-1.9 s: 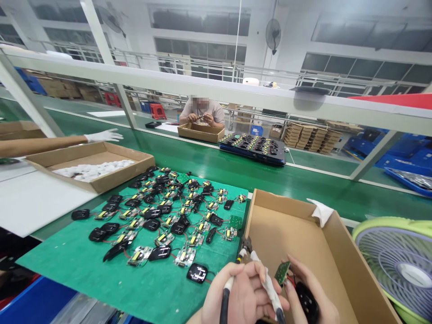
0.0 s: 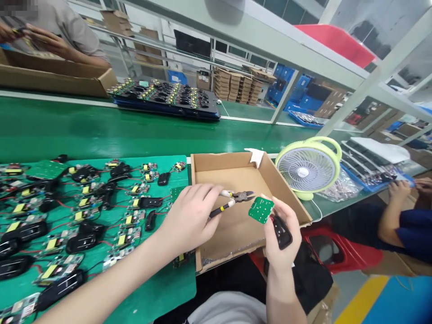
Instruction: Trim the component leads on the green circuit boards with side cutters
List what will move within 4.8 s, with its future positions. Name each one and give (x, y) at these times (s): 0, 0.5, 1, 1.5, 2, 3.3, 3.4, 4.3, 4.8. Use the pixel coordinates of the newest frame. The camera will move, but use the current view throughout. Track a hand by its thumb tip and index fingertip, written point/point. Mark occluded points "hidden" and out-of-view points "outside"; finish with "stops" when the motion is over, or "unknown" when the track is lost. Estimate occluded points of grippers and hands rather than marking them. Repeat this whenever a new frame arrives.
side cutters with taped handles: (229, 200) (233, 209) (234, 213) (233, 215) stops
left hand: (214, 209)/(222, 191) (215, 213)/(225, 199) (215, 216)/(228, 202) (215, 219)/(227, 209) (215, 222)/(221, 217) (213, 221)/(220, 219) (215, 220)/(221, 216) (214, 220)/(222, 215) (212, 220)/(218, 221)
right hand: (265, 216)/(272, 200) (262, 219)/(272, 204) (269, 220)/(277, 206) (266, 220)/(273, 205) (266, 220)/(272, 205) (260, 224)/(271, 214) (259, 223)/(270, 215) (257, 224)/(262, 217) (256, 223)/(263, 211)

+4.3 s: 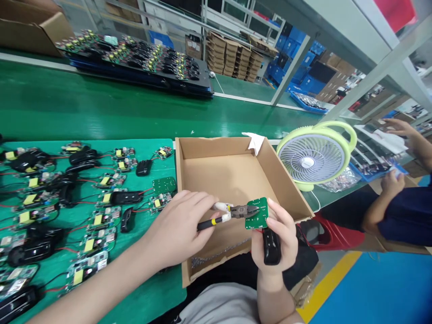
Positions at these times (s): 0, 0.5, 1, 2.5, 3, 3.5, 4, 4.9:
green circuit board with wired black plug: (258, 214) (258, 214) (259, 216) (262, 226) (262, 220) (260, 218) (261, 224) (262, 224)
left hand: (206, 219)/(215, 213) (204, 220)/(210, 221) stops
right hand: (257, 225)/(265, 221) (256, 224)/(267, 214) (258, 225)/(269, 216) (257, 239)/(276, 224) (255, 229)/(271, 213) (253, 226)/(268, 211) (252, 233)/(269, 218) (254, 232)/(271, 217)

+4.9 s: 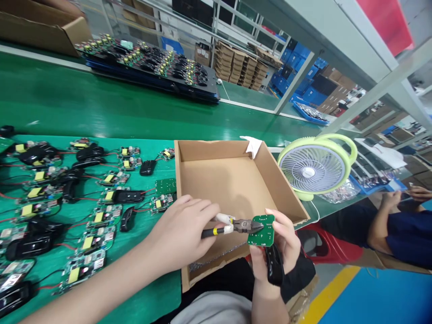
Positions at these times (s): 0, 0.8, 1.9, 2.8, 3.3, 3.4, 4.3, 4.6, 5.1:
side cutters with taped handles: (229, 226) (229, 223) (230, 223) (229, 221) (228, 220) (228, 220) (252, 210) (267, 195) (242, 179)
green circuit board with wired black plug: (263, 231) (261, 228) (263, 225) (256, 223) (251, 223) (251, 223) (278, 214) (288, 200) (272, 195)
left hand: (207, 227)/(211, 227) (207, 227)/(212, 227) (209, 227)/(212, 225) (209, 225)/(215, 223) (208, 225)/(214, 223) (207, 225)/(214, 223) (251, 218)/(241, 208) (271, 204)/(266, 196) (243, 177)/(253, 186)
right hand: (254, 239)/(272, 225) (248, 235)/(269, 224) (254, 236)/(274, 218) (249, 235)/(265, 213) (242, 237)/(259, 213) (243, 236)/(260, 212) (274, 225)/(282, 203) (287, 207)/(290, 188) (273, 203)/(274, 188)

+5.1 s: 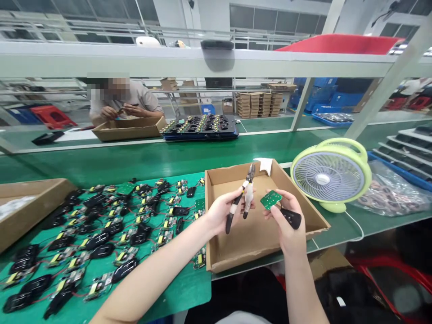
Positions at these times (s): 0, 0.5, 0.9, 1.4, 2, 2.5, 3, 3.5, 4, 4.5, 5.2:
side cutters with taped handles: (246, 189) (238, 194) (239, 197) (238, 197) (239, 204) (241, 203) (236, 198) (234, 202) (240, 204) (258, 207) (265, 210)
green circuit board with wired black plug: (272, 200) (268, 207) (267, 208) (268, 208) (261, 213) (261, 212) (255, 204) (244, 198) (240, 194) stops
left hand: (245, 187)/(257, 194) (238, 188)/(249, 192) (239, 186)/(250, 195) (237, 187)/(252, 201) (236, 192)/(254, 209) (236, 194)/(256, 208) (235, 189)/(248, 200) (235, 187)/(243, 195) (235, 185)/(242, 193) (244, 194)/(237, 184) (244, 198)/(240, 189)
right hand: (272, 205)/(275, 194) (264, 215)/(271, 199) (264, 215)/(271, 199) (265, 214)/(272, 200) (262, 219)/(263, 202) (263, 218)/(265, 200) (272, 209)/(287, 192) (242, 223)/(249, 198) (236, 220)/(250, 189) (263, 232)/(270, 193) (276, 237)/(272, 206)

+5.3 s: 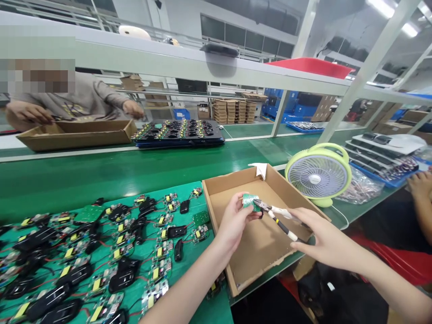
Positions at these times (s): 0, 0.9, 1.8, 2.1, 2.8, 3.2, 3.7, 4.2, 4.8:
side cutters with taped handles: (275, 214) (281, 214) (284, 212) (283, 211) (285, 212) (284, 210) (283, 214) stops
left hand: (257, 206)/(249, 196) (259, 207)/(253, 194) (258, 205)/(251, 193) (259, 205)/(252, 194) (261, 205)/(254, 193) (251, 196)/(253, 192) stops
right hand: (292, 238)/(280, 210) (302, 233)/(290, 208) (308, 232)/(298, 204) (308, 232)/(298, 204) (308, 232)/(297, 206) (308, 234)/(299, 206) (308, 240)/(299, 208) stops

